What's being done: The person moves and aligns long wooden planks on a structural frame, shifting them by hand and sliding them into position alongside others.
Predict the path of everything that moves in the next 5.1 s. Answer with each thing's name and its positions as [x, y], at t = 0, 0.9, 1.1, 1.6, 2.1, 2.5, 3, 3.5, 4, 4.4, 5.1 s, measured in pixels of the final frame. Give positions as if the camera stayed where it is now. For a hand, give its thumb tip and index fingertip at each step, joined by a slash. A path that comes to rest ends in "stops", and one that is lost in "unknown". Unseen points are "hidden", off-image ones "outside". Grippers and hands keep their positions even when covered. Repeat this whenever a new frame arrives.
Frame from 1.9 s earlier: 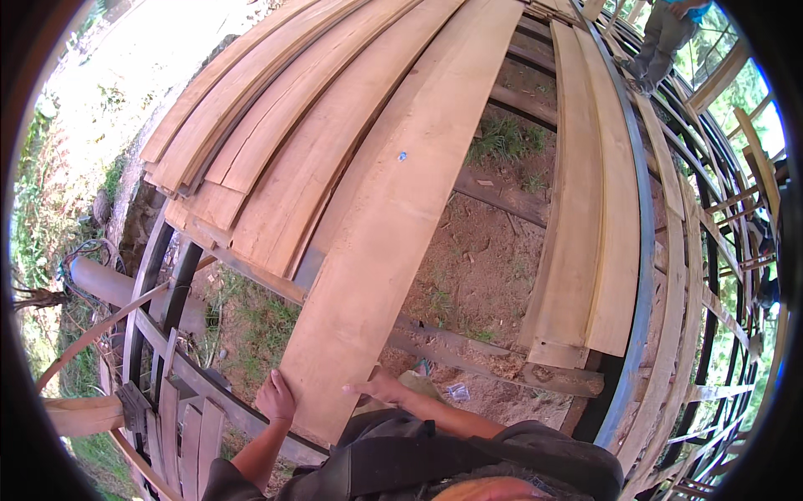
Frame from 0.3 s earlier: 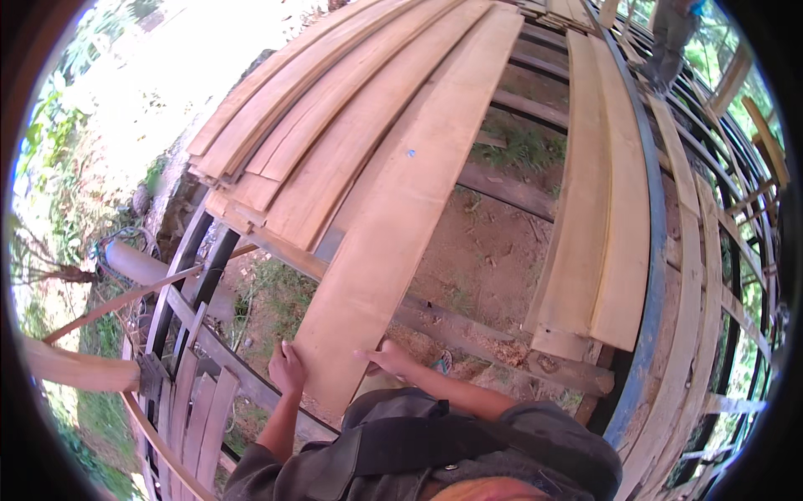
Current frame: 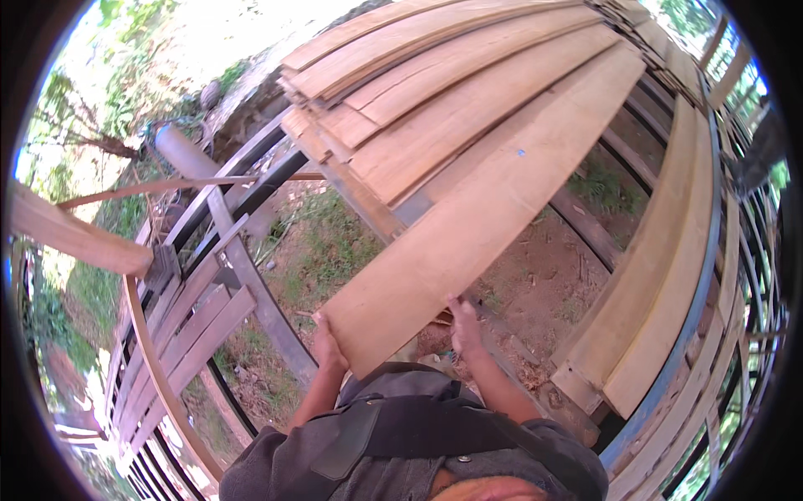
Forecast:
wide wooden plank with blue dot: [492, 190] [451, 160] [451, 154] [447, 144] [443, 138] [466, 117] [481, 108] [509, 80] stops
left hand: [319, 316]/[338, 315] [269, 262]/[284, 272] [270, 264]/[284, 277] [268, 275]/[285, 284] [261, 262]/[280, 263] [307, 203]/[332, 210] [327, 192]/[349, 197] [325, 171]/[336, 174] [372, 165]/[361, 149] [369, 164]/[358, 149] [580, 329]/[579, 324]
right hand: [448, 296]/[443, 294] [340, 271]/[343, 269] [337, 275]/[344, 274] [345, 278]/[348, 276] [336, 257]/[338, 262] [411, 192]/[439, 190] [443, 147]/[479, 140] [498, 132]/[527, 126] [427, 207]/[452, 195] [414, 199]/[439, 188] [555, 429]/[550, 425]

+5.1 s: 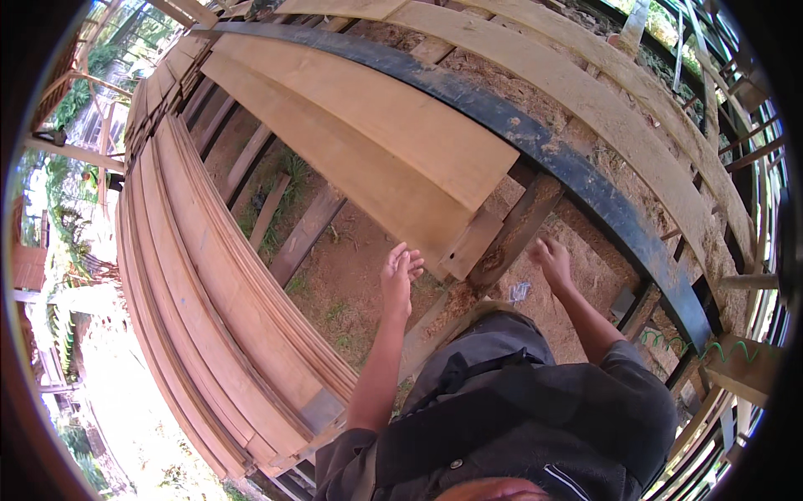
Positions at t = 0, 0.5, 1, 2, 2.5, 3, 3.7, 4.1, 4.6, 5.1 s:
bundle of long wooden planks: [383, 106] [377, 98] [323, 117] [298, 216] [318, 221] [287, 215] [338, 259] [338, 256] [332, 247] [358, 258]
left hand: [404, 255]/[404, 246] [445, 207]/[441, 205] [400, 209]/[407, 221] [387, 346]/[401, 351] [434, 351]/[428, 347] [404, 301]/[362, 296] [482, 330]/[439, 325] [493, 328]/[448, 326] [487, 320]/[440, 318] [457, 320]/[429, 307]
right hand: [536, 243]/[533, 244] [499, 156]/[506, 156] [463, 197]/[474, 188] [423, 324]/[423, 300] [438, 343]/[445, 307] [416, 356]/[414, 323] [499, 382]/[501, 348] [509, 377]/[508, 343] [500, 369]/[500, 331] [496, 363]/[496, 332]

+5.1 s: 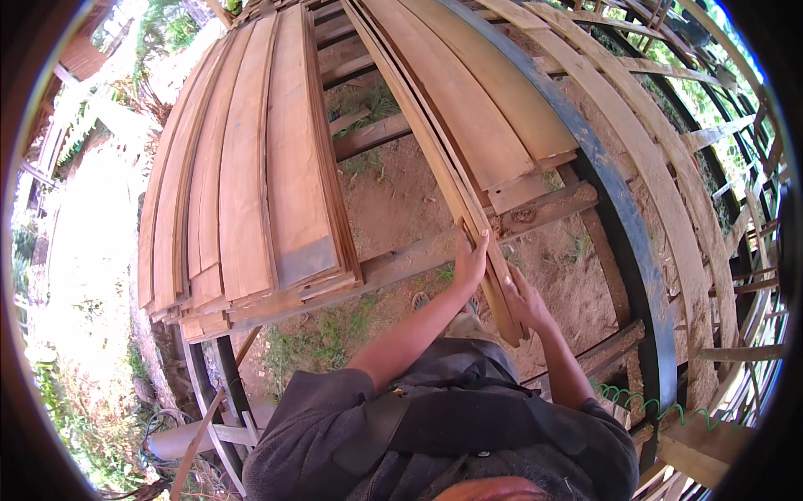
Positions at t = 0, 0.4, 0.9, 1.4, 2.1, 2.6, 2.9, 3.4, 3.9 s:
bundle of long wooden planks: [433, 144] [443, 169] [448, 181] [429, 175] [388, 174] [383, 163] [381, 154] [391, 151] [334, 141]
long yellowish wooden plank: hidden [461, 179] [493, 201] [390, 165] stops
left hand: [484, 230]/[463, 216] [487, 232]/[463, 216] [487, 232]/[463, 212] [491, 242]/[456, 220] [449, 254]/[419, 236] [433, 244]/[417, 234] [448, 242]/[417, 227] [473, 295]/[439, 268] [383, 283]/[390, 297]
right hand: [502, 282]/[509, 262] [508, 276]/[507, 265] [551, 265]/[556, 255] [495, 322]/[499, 282] [444, 324]/[455, 295] [458, 293]/[448, 294] [454, 305]/[447, 295] [469, 285]/[453, 293] [401, 274]/[388, 294]

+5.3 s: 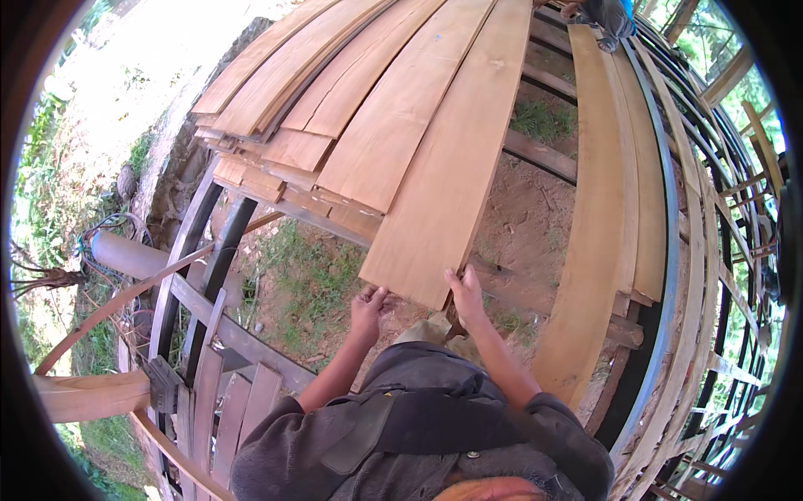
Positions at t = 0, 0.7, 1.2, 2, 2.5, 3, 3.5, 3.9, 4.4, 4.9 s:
bundle of long wooden planks: [464, 132] [465, 113] [488, 93] [506, 99] [506, 99] [506, 99] hidden hidden hidden hidden
long yellowish wooden plank: [595, 207] [595, 207] [595, 207] [592, 210] [571, 168] [498, 96] [485, 83] [494, 97] stops
left hand: [381, 292]/[380, 282] [432, 278]/[427, 254] [447, 219]/[444, 199] [527, 362]/[520, 367] [504, 313]/[502, 318] [397, 217]/[388, 223] [439, 232]/[439, 203] [442, 242]/[438, 209] [437, 241]/[436, 210] [538, 254]/[535, 241]
right hand: [450, 272]/[454, 267] [455, 270]/[474, 247] [466, 221]/[481, 201] [577, 363]/[586, 360] [563, 303]/[571, 285] [494, 188]/[506, 176] [470, 180]/[484, 175] [569, 177]/[578, 169] [515, 229]/[512, 217] [564, 354]/[565, 350]

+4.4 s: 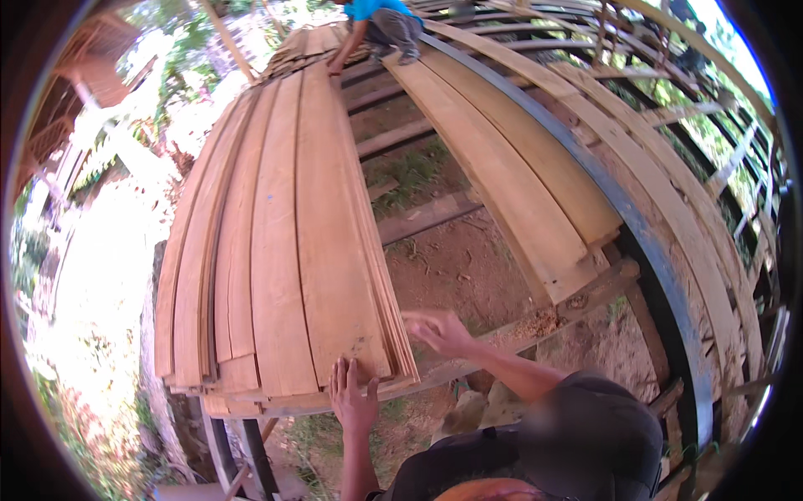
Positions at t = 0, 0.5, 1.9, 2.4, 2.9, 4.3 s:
small stack of pale wooden planks: [502, 175] [502, 175] [505, 160] [489, 158] [489, 162] [477, 211]
left hand: [374, 381]/[352, 362] [461, 321]/[454, 310] [550, 260]/[534, 268] [524, 265]/[519, 274] [528, 260]/[521, 272] [487, 267]/[484, 284]
right hand: [418, 329]/[412, 317] [572, 351]/[571, 346] [580, 251]/[580, 249] [573, 248]/[577, 256] [574, 251]/[575, 254] [567, 247]/[569, 247]

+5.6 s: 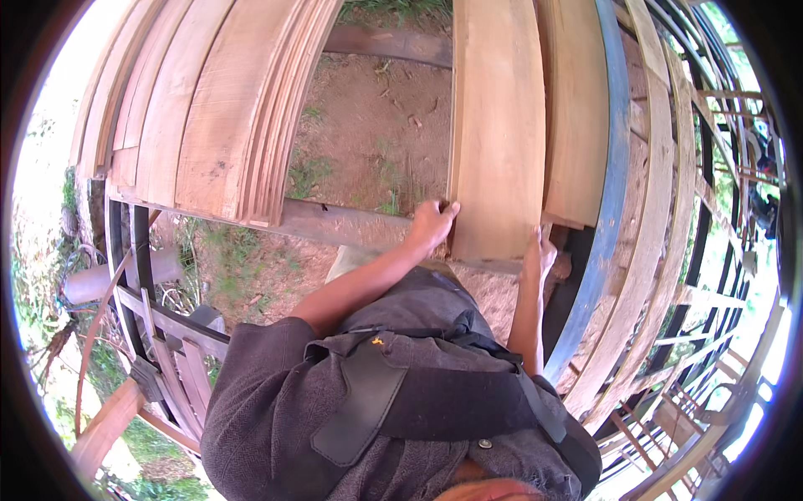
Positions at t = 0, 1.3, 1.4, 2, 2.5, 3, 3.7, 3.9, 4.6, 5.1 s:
small stack of pale wooden planks: [499, 113] [419, 46] [394, 49] [383, 65] [354, 71] [370, 17] stops
left hand: [457, 204]/[452, 214] [390, 160]/[373, 161] [351, 172]/[326, 160] [206, 160]/[190, 143] [225, 168]/[209, 136] [219, 161]/[211, 137] [223, 149]/[208, 135] [221, 149]/[208, 136] [228, 148]/[213, 134] [230, 147]/[213, 132]
right hand: [536, 226]/[529, 243] [443, 192]/[444, 193] [412, 196]/[417, 199] [421, 133]/[404, 140] [395, 136]/[373, 142] [509, 198]/[498, 193] [585, 213]/[580, 208] [583, 214]/[578, 208] [572, 212]/[569, 204] [576, 210]/[571, 204]

